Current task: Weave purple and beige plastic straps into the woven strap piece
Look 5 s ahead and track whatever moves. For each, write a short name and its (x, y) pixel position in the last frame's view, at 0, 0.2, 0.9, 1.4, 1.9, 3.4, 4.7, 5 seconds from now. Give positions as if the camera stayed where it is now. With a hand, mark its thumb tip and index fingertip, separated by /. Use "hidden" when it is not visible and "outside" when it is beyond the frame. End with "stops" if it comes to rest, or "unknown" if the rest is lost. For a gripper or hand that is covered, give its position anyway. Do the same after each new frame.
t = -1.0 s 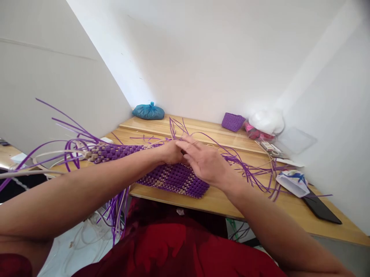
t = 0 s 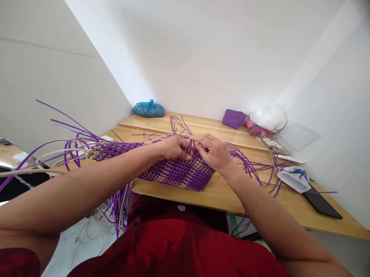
purple plastic strap: (191, 145) (191, 144) (190, 174) (185, 174) (183, 176) (181, 175) (178, 177) (170, 195)
right hand: (197, 145)/(188, 140) (201, 147)/(193, 145) (187, 168)/(195, 151) (200, 155)/(193, 146) (199, 161)/(197, 168) (198, 163)/(201, 173) (198, 169)/(200, 163) (177, 185)/(171, 186)

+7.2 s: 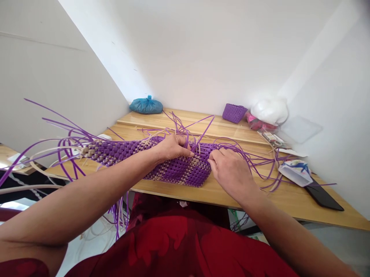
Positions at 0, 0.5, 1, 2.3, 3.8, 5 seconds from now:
purple plastic strap: (205, 131) (211, 179) (229, 186) (206, 143) (193, 157) (197, 130)
right hand: (211, 160)/(211, 161) (197, 155)/(198, 156) (195, 149)/(190, 146) (184, 142)/(184, 147) (193, 166)/(192, 169) (198, 141)/(199, 143)

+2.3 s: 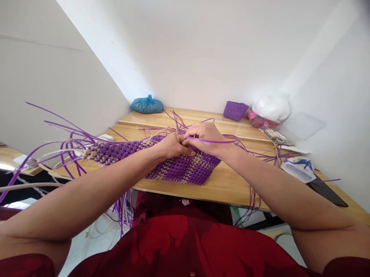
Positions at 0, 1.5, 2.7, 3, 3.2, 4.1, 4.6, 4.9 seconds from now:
purple plastic strap: (208, 141) (195, 155) (199, 129) (204, 110) (202, 112) (189, 139) stops
left hand: (195, 155)/(193, 151) (196, 149)/(189, 149) (193, 153)/(190, 152) (193, 153)/(191, 152) (187, 158)/(189, 153) stops
right hand: (186, 141)/(186, 145) (195, 164)/(194, 167) (200, 140)/(201, 141) (218, 120)/(218, 119) (215, 124)/(209, 113) (206, 133)/(202, 128) (197, 137)/(189, 136) (199, 147)/(191, 137)

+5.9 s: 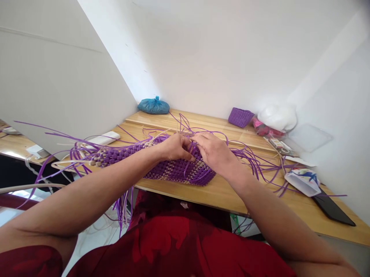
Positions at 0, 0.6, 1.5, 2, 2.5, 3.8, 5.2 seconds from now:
purple plastic strap: (186, 168) (184, 172) (185, 173) (187, 176) (183, 188) (201, 133) (214, 81)
left hand: (195, 160)/(187, 155) (195, 160)/(188, 156) (197, 153)/(190, 155) (199, 156)/(192, 155) stops
right hand: (200, 144)/(191, 141) (196, 140)/(195, 141) (200, 160)/(207, 172) (204, 165)/(207, 175) (189, 179)/(179, 176) (207, 162)/(210, 165) (338, 10)/(247, 70)

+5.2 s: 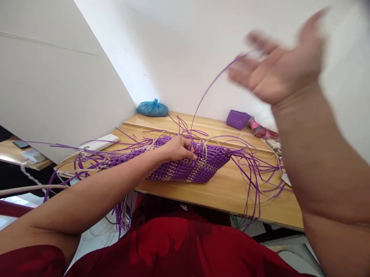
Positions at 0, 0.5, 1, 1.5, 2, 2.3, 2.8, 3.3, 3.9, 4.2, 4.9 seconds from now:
purple plastic strap: (211, 85) (200, 128) (208, 130) (206, 141) (193, 158) (194, 162) (192, 163) (202, 147) (207, 125) (210, 141) (229, 132)
left hand: (198, 159)/(191, 157) (195, 159)/(196, 152) (199, 152)/(191, 155) (194, 155)/(189, 154) (192, 155)/(189, 154) (193, 154)/(190, 154) (191, 159)/(189, 158) (193, 161)/(192, 161) (193, 164)/(192, 163) (198, 156)/(194, 158) (188, 166)/(189, 160)
right hand: (322, 22)/(242, 75) (187, 145)/(187, 148) (187, 144)/(187, 145) (197, 139)/(202, 148) (192, 163)/(196, 172) (194, 170)/(194, 176) (189, 169)/(188, 178) (203, 155)/(195, 156) (217, 130)/(221, 132) (222, 127)/(223, 133) (241, 108)/(251, 121)

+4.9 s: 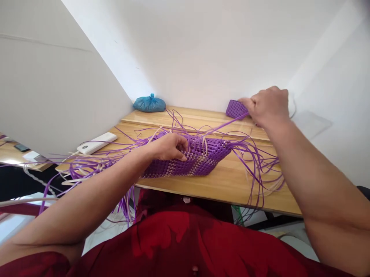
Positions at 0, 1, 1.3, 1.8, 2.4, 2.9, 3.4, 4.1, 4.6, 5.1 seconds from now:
purple and beige woven strap piece: (166, 162) (149, 182) (158, 172) (162, 169) (159, 170) (159, 170) (159, 170) (155, 171) (153, 172) (152, 172)
purple plastic strap: (227, 124) (199, 164) (201, 150) (198, 150) (198, 156) (218, 132) (204, 180) (195, 184) (192, 187) (191, 183)
left hand: (186, 161)/(187, 155) (197, 181)/(194, 180) (197, 166)/(196, 167) (200, 157)/(191, 158) (199, 162)/(193, 164) (201, 162)/(193, 163) (196, 161)/(195, 165) (197, 165)/(195, 163) (194, 167)/(192, 167) (197, 166)/(197, 158)
right hand: (238, 97)/(250, 112) (204, 162)/(195, 157) (205, 153)/(198, 151) (205, 143)/(195, 145) (208, 158)/(199, 151) (243, 124)/(226, 124) (201, 173)/(199, 149) (209, 164)/(197, 150) (199, 173)/(200, 179) (208, 159)/(209, 163)

